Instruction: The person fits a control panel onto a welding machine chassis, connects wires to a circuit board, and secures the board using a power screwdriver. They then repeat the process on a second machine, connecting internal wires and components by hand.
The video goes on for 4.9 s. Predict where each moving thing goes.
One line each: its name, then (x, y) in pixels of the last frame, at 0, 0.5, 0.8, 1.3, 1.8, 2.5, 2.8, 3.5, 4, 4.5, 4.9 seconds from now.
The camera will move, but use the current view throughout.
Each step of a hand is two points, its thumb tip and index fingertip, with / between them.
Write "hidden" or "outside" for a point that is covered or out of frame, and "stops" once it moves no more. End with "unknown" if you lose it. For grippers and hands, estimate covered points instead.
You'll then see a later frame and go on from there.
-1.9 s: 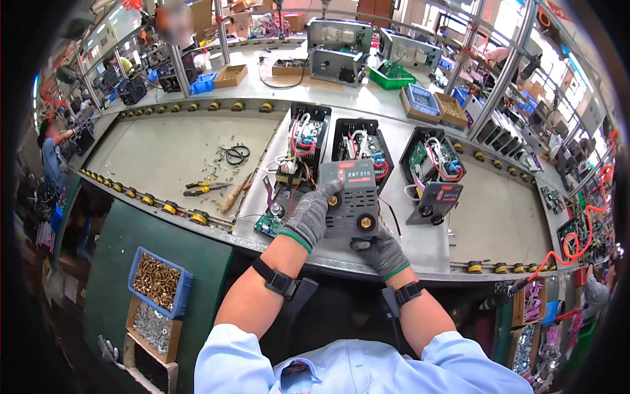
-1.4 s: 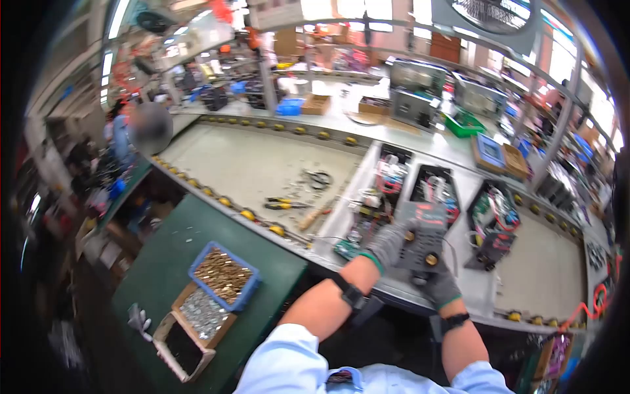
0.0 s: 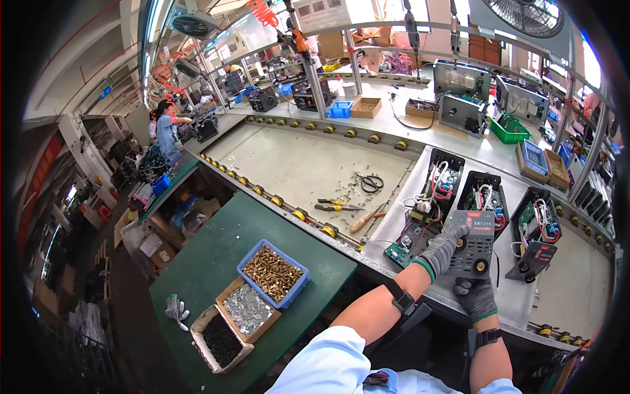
grey ZX7 315 control panel: (470, 244) (471, 245) (471, 245) (469, 244) (470, 245) (477, 248) (482, 250) stops
left hand: (467, 225)/(466, 235) (467, 226)/(466, 236) (466, 228)/(465, 235) (464, 228)/(462, 235) (465, 228)/(465, 233) (476, 238)/(478, 238) (483, 258)/(483, 246) (478, 254)/(477, 242) (472, 258)/(470, 245) (471, 262)/(469, 247) (471, 264)/(468, 251)
right hand: (483, 265)/(470, 263) (486, 261)/(473, 260) (485, 261)/(476, 261) (485, 267)/(477, 261) (485, 261)/(476, 262) (503, 268)/(496, 270) (517, 255)/(511, 255) (464, 215)/(463, 211) (462, 224)/(459, 221) (461, 223)/(458, 222) (467, 211)/(466, 207)

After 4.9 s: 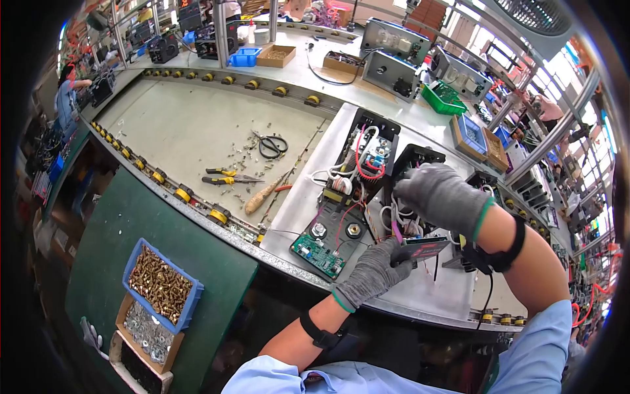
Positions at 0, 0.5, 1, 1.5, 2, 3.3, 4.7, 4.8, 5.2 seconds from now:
grey ZX7 315 control panel: (420, 252) (413, 271) (413, 272) (417, 263) (421, 251) (468, 258) stops
grey ZX7 315 control panel with green circuit board: (328, 240) (328, 240) (328, 240) (328, 240) (328, 240) (328, 240) (391, 256) (391, 253) (397, 273)
light grey conveyor pallet: (395, 219) (395, 219) (395, 219) (395, 219) (395, 219) (403, 224) (438, 238) stops
left hand: (411, 267)/(405, 247) (410, 278)/(409, 255) (414, 280)/(409, 255) (415, 275)/(413, 253) (415, 266)/(413, 246) (419, 323)/(408, 292) (435, 274)/(430, 264) (427, 274)/(421, 266) (429, 285)/(434, 271)
right hand: (409, 201)/(407, 195) (438, 243)/(431, 237) (413, 236)/(408, 237) (405, 245)/(399, 232) (440, 222)/(439, 215) (458, 294)/(458, 288) (507, 282)/(502, 285) (516, 291)/(514, 290) (465, 303)/(456, 295)

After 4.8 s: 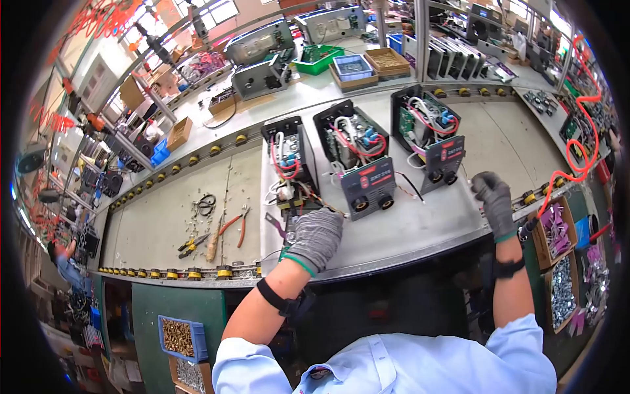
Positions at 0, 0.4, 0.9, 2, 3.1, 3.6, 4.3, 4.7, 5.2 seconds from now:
grey ZX7 315 control panel with green circuit board: (307, 229) (307, 245) (305, 246) (312, 238) (313, 238) (311, 241) (293, 241) (290, 261) (292, 267)
left hand: (338, 229)/(331, 225) (330, 242)/(330, 226) (327, 240)/(329, 227) (334, 243)/(334, 228) (307, 278)/(278, 254) (298, 270)/(281, 254) (289, 261)/(262, 234) (286, 275)/(269, 245) (287, 276)/(276, 255)
right hand: (474, 180)/(474, 179) (382, 239)/(374, 233) (341, 238)/(340, 224) (345, 231)/(345, 236) (346, 240)/(344, 238) (329, 241)/(326, 240) (311, 233)/(308, 240) (312, 251)/(305, 259) (313, 248)/(305, 254)

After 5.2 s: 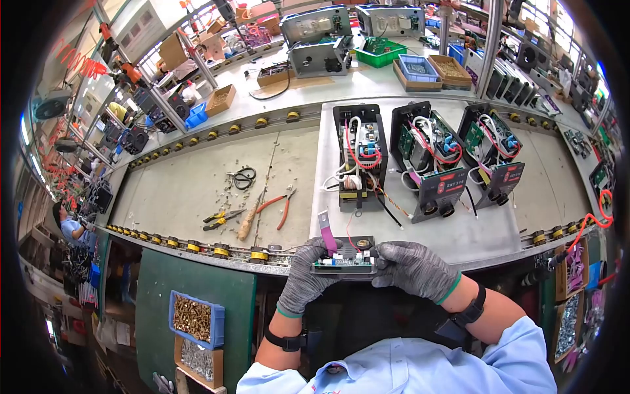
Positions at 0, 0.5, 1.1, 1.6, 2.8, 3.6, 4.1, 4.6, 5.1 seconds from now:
grey ZX7 315 control panel with green circuit board: (345, 261) (324, 198) (328, 220) (325, 210) (325, 205) (336, 197) stops
left hand: (345, 271)/(338, 247) (317, 212)/(316, 184) (321, 228)/(323, 206) (323, 214)/(324, 200) (315, 198)/(321, 194) (325, 186)/(330, 189) stops
right hand: (387, 247)/(374, 251) (371, 193)/(371, 184) (359, 209)/(352, 217) (367, 210)/(358, 214) (359, 208)/(364, 202) (369, 207)/(358, 213) (368, 212)/(359, 208) (369, 207)/(359, 204) (367, 206)/(360, 206)

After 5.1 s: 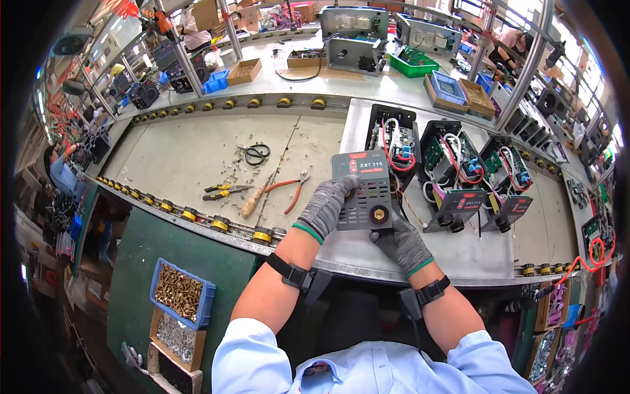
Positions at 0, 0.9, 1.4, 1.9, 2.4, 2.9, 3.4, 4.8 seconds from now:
right hand: (391, 207)/(382, 205) (383, 212)/(376, 209) (388, 211)/(378, 210) (392, 207)/(381, 205) (388, 202)/(370, 199) (385, 204)/(377, 211) (389, 202)/(378, 204) (385, 208)/(374, 209)

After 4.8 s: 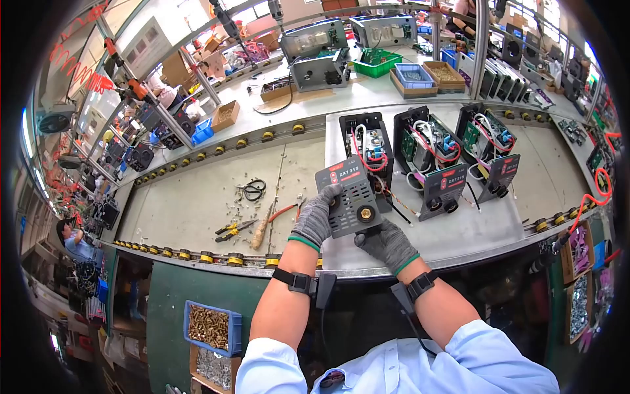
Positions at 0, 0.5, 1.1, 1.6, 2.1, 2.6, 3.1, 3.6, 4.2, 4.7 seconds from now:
grey ZX7 315 control panel with green circuit board: (348, 196) (348, 197) (348, 197) (348, 199) (352, 205) (349, 207) (349, 203) (347, 206) (343, 210) (357, 198)
left hand: (339, 186)/(341, 192) (337, 187)/(340, 191) (339, 186)/(343, 192) (337, 188)/(340, 191) (349, 205)/(348, 199) (359, 213)/(356, 199) (349, 212)/(342, 200) (342, 217)/(339, 214) (340, 223)/(336, 211) (343, 210)/(346, 198)
right hand: (375, 208)/(365, 211) (374, 211)/(364, 212) (374, 207)/(363, 210) (384, 215)/(374, 222) (470, 284)/(461, 275) (427, 268)/(423, 248) (344, 140)/(332, 132) (341, 182)/(338, 178) (340, 213)/(342, 206) (338, 178)/(342, 146)

